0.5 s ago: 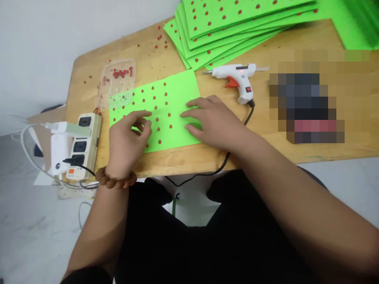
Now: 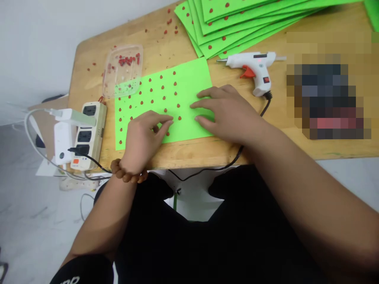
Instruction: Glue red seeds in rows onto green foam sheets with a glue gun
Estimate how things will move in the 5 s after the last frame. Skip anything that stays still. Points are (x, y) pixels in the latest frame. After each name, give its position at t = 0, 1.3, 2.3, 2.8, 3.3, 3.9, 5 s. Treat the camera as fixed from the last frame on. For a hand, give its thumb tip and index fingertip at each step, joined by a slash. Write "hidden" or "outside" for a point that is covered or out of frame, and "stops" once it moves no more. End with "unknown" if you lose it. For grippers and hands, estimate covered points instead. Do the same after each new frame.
small red seed: hidden hidden (178, 124) (178, 124) (178, 124) hidden (194, 122)
left hand: (171, 123)/(173, 122) (169, 129)/(176, 129) (167, 127)/(171, 128) (170, 128)/(174, 125) (172, 127)/(176, 126) (167, 125)/(172, 127) (154, 111)/(149, 96)

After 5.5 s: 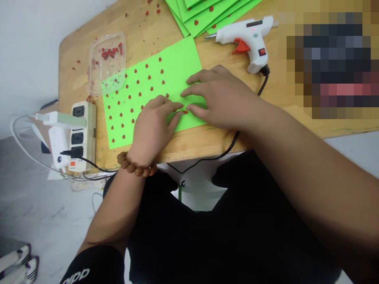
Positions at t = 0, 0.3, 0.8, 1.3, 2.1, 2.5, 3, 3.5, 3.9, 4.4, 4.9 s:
small red seed: (185, 112) (176, 112) (161, 112) (169, 116) (169, 118) (172, 119) (172, 121) (172, 121) (172, 121) (172, 121) hidden
left hand: (179, 113)/(184, 110) (178, 113)/(183, 113) (155, 116)/(156, 116) (163, 118)/(168, 117) (164, 119)/(169, 120) (166, 120)/(170, 121) (166, 122)/(171, 125) (167, 123)/(172, 126) (162, 128)/(171, 127) (160, 122)/(171, 122) (169, 128)/(171, 132)
right hand: (183, 110)/(172, 100) (184, 109)/(174, 101) (184, 108)/(174, 101) (184, 110)/(173, 101) (185, 113)/(181, 105) (184, 115)/(182, 105) (185, 113)/(181, 105) (186, 112)/(181, 106) (186, 111)/(178, 106) (185, 113)/(175, 106) (191, 105)/(182, 99)

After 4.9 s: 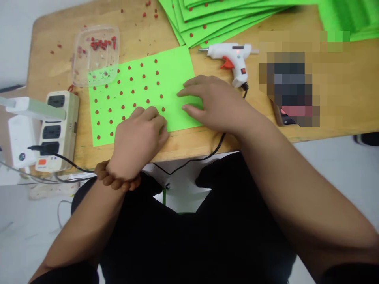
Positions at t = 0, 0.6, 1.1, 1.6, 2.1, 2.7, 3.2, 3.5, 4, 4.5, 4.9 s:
white hot glue gun: (233, 56) (233, 56) (232, 56) (203, 50) (199, 51) (198, 55) (198, 56) (198, 56) (197, 56) (199, 54) (226, 49)
left hand: (162, 128)/(164, 132) (167, 128)/(164, 122) (169, 132)/(165, 123) (168, 137)/(163, 129) (167, 137)/(165, 127) (168, 137)/(165, 128) (168, 137)/(166, 129) (168, 138)/(166, 128) (168, 138)/(165, 127) (168, 138)/(162, 126) (167, 138)/(161, 126)
right hand: (184, 108)/(176, 102) (238, 66)/(248, 64) (234, 72)/(238, 73) (209, 71)/(216, 68) (202, 69)/(209, 67) (201, 71)/(209, 69) (202, 72)/(210, 70) (202, 73)/(208, 69) (201, 74)/(208, 70) (203, 71)/(211, 70) (229, 66)/(237, 66)

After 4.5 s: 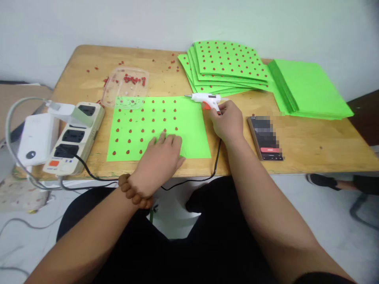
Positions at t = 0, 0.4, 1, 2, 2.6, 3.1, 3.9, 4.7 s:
white hot glue gun: (210, 100) (228, 102) (229, 109) stops
right hand: (211, 111)/(216, 112) (229, 112)/(234, 114) (230, 118)/(234, 118) (205, 125)/(199, 126) (202, 125)/(196, 128) (199, 126)/(194, 126) (198, 127)/(192, 125) (198, 127)/(191, 124)

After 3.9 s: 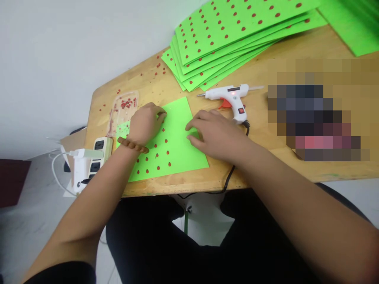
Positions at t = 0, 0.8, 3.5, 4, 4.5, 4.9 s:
white hot glue gun: (232, 95) (232, 95) (231, 94) (224, 83) (207, 90) (202, 95)
right hand: (190, 134)/(187, 131) (190, 135)/(186, 130) (233, 107)/(239, 98) (227, 102)/(227, 96) (203, 113)/(212, 106) (203, 116)/(211, 112)

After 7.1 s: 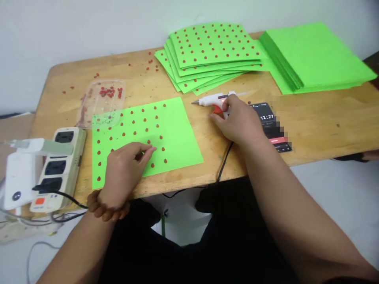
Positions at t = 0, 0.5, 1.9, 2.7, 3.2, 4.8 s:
left hand: (152, 149)/(151, 152) (143, 135)/(144, 133) (159, 115)/(161, 116) (162, 116)/(165, 117) (160, 117)/(165, 117) (114, 127)/(117, 126)
right hand: (213, 118)/(223, 112) (217, 115)/(224, 109) (184, 135)/(180, 133) (186, 134)/(180, 134) (184, 135)/(180, 133) (217, 114)/(226, 111)

